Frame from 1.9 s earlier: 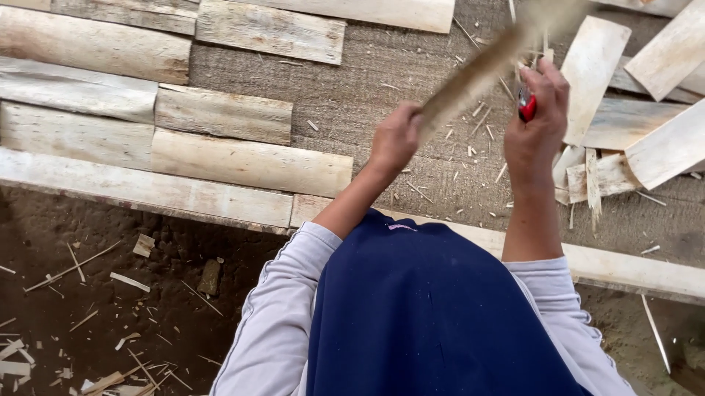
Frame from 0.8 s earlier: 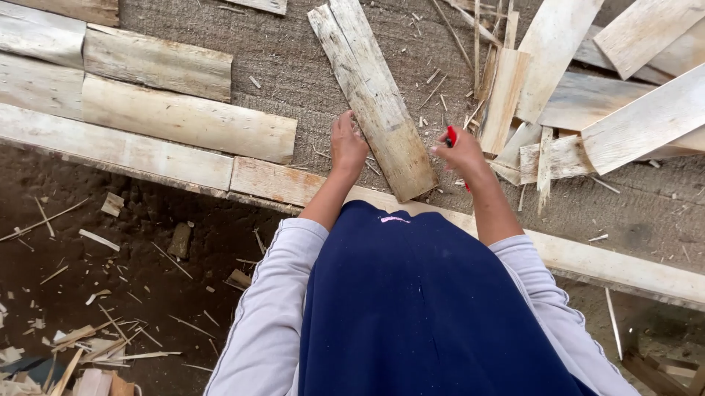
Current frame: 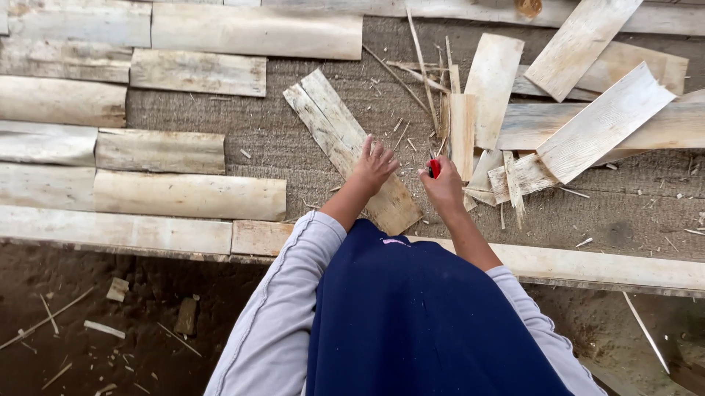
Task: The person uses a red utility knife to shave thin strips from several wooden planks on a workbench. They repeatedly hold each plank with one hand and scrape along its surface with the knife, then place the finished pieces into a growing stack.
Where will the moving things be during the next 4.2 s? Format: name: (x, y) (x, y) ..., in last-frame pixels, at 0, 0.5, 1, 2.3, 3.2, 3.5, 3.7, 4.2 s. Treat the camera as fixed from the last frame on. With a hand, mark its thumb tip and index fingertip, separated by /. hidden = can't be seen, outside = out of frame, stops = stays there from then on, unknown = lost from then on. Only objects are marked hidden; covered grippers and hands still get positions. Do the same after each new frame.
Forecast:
weathered wood veneer plank: (352, 152) (361, 143) (353, 125) (346, 138) stops
red utility knife: (435, 167) (466, 162) (420, 162) (335, 82) (339, 90) (339, 90) (342, 93) (346, 100)
left hand: (376, 179)/(391, 167) (388, 164)/(401, 159) (343, 104)/(316, 96) (365, 169)/(337, 127) stops
right hand: (417, 175)/(426, 170) (447, 169)/(459, 156) (400, 183)/(412, 159) (339, 98)/(341, 84) (346, 108)/(346, 91) (346, 110)/(344, 93) (349, 111)/(348, 95) (353, 117)/(352, 101)

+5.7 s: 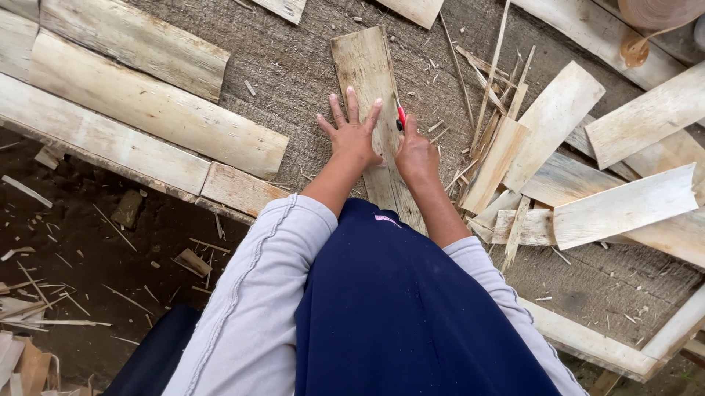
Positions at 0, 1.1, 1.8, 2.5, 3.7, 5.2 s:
weathered wood veneer plank: (379, 130) (375, 127) (379, 130) (378, 130) (378, 135) (381, 153)
red utility knife: (401, 118) (406, 140) (411, 166) (413, 175) (418, 210) (428, 251)
left hand: (382, 164)/(378, 104) (388, 169)/(393, 116) (398, 176)/(399, 117) (402, 191)/(406, 139) (406, 200)/(405, 151) (414, 213)/(410, 155)
right hand: (399, 142)/(407, 123) (406, 162)/(412, 143) (411, 188)/(419, 169) (417, 198)/(422, 180) (419, 228)/(427, 214) (433, 276)/(436, 259)

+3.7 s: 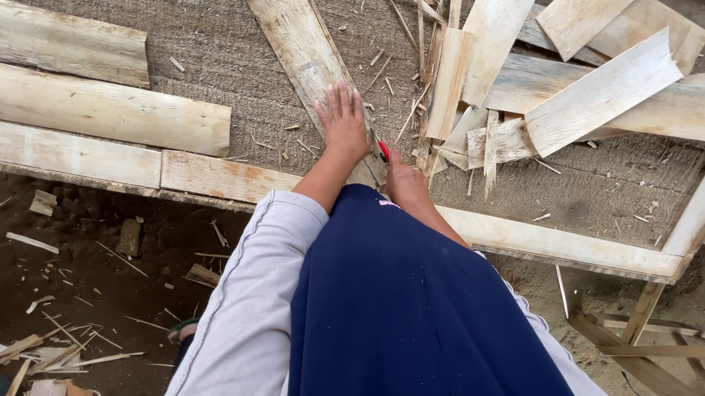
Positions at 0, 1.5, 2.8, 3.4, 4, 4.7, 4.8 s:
weathered wood veneer plank: (323, 82) (327, 99) (326, 90) (324, 90) (316, 97) (263, 128) (268, 129)
red utility knife: (384, 152) (403, 190) (401, 131) (395, 159) (396, 162) (396, 139) (398, 137)
left hand: (370, 145)/(355, 94) (379, 155)/(358, 94) (337, 134)/(322, 101) (336, 141)/(368, 121) (353, 135)/(367, 119) (307, 114)/(311, 106) (306, 110)/(307, 103)
right hand: (389, 170)/(395, 155) (413, 214)/(413, 198) (402, 149)/(404, 145) (383, 176)/(398, 166) (381, 181)/(399, 167) (377, 148)/(388, 141) (383, 144)/(391, 141)

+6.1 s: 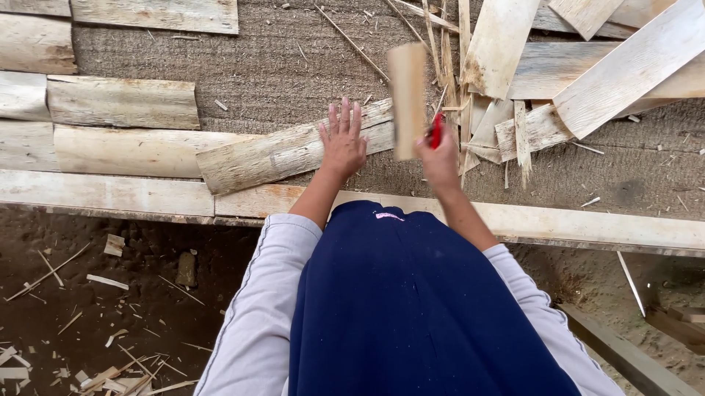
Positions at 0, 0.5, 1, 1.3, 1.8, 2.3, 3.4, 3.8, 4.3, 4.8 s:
red utility knife: (436, 131) (396, 161) (416, 161) (415, 154) (406, 133) (387, 122) (398, 167) (385, 120) (390, 140) (396, 164)
short tan wooden slat: (409, 101) (374, 135) stops
left hand: (365, 135)/(358, 105) (378, 154)/(372, 119) stops
right hand: (416, 140)/(426, 131) (386, 172)/(396, 157) (399, 163)/(412, 157) (401, 157)/(411, 156) (399, 140)/(405, 137) (378, 132)/(393, 130) (393, 184)/(404, 179) (383, 134)/(392, 128) (388, 157)/(396, 151) (396, 183)/(403, 177)

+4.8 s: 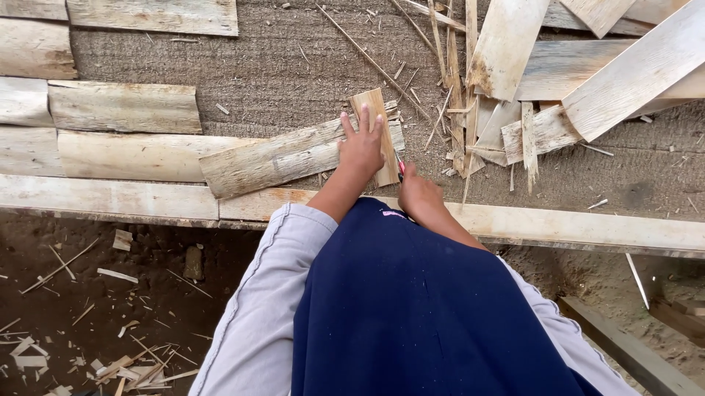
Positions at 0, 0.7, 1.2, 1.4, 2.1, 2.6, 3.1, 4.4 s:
red utility knife: (401, 168) (391, 121) (398, 158) (400, 164) (402, 172) (402, 174) (405, 176) (410, 162)
right hand: (401, 187)/(409, 181) (388, 136)/(397, 131) (401, 177)/(404, 172) (399, 181)/(406, 175) (398, 186)/(408, 178) (402, 189)/(408, 182) (401, 191)/(409, 182) (404, 177)/(412, 171)

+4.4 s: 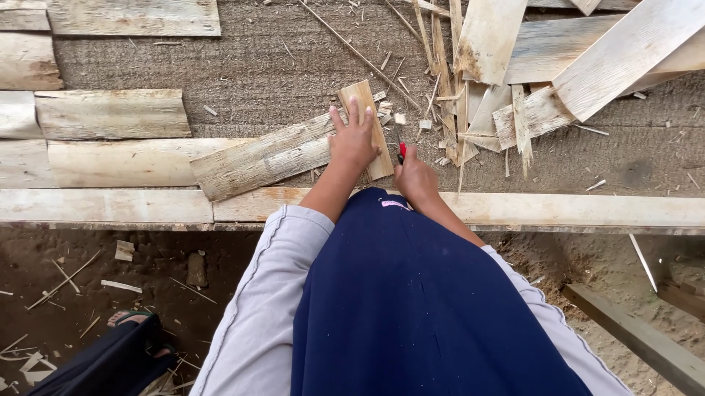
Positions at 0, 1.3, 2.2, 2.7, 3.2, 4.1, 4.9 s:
weathered wood veneer plank: (286, 153) (283, 154) (286, 154) (245, 109) (174, 77) (153, 63) (150, 61)
red utility knife: (402, 152) (415, 125) (408, 132) (409, 139) (409, 145) stops
short tan wooden slat: (367, 130) (368, 130) (462, 103) stops
left hand: (379, 151)/(368, 112) (377, 149)/(367, 112) (344, 128)/(347, 118) (314, 142)/(327, 106) (239, 133)/(209, 102) (203, 106)/(185, 81) (195, 92)/(181, 70)
right hand: (396, 167)/(405, 161) (392, 148)/(398, 134) (390, 143)/(404, 110) (355, 115)/(360, 109) (281, 82)/(285, 77) (248, 68)/(253, 60) (245, 66)/(257, 48)

